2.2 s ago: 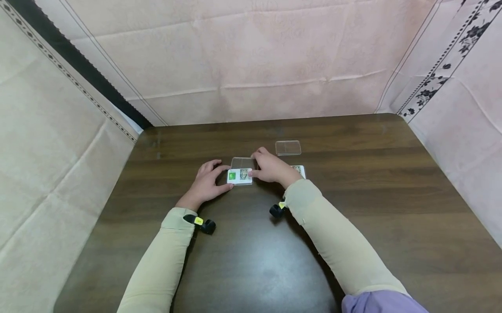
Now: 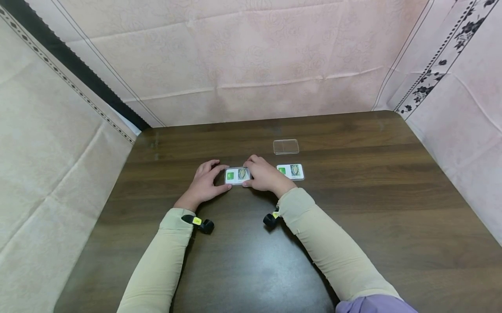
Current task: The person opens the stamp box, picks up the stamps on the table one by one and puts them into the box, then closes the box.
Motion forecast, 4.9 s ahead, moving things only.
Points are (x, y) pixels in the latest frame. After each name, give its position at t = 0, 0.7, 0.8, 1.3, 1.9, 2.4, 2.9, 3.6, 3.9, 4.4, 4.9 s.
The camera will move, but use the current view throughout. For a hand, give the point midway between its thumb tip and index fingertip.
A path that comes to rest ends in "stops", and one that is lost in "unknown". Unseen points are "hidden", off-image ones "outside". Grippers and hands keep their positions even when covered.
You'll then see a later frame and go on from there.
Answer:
right hand: (240, 175) (241, 177) (241, 176) (241, 176) (250, 159) (289, 144) (293, 144) (292, 146) (291, 144) (283, 143) (282, 144)

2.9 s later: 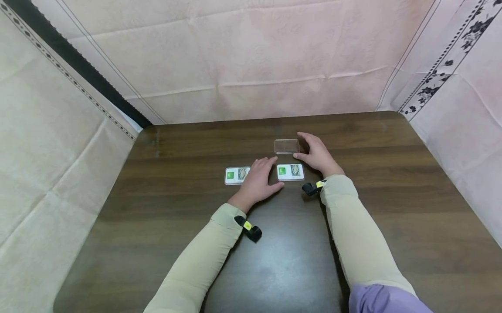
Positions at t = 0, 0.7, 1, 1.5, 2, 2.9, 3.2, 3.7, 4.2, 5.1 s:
clear plastic box lid: (287, 146) (287, 147) (280, 152) (280, 152) (281, 149) (292, 151) (294, 158) (290, 170) stops
right hand: (294, 144) (293, 145) (292, 144) (284, 143) (284, 143) (296, 152) (297, 160) (295, 172) stops

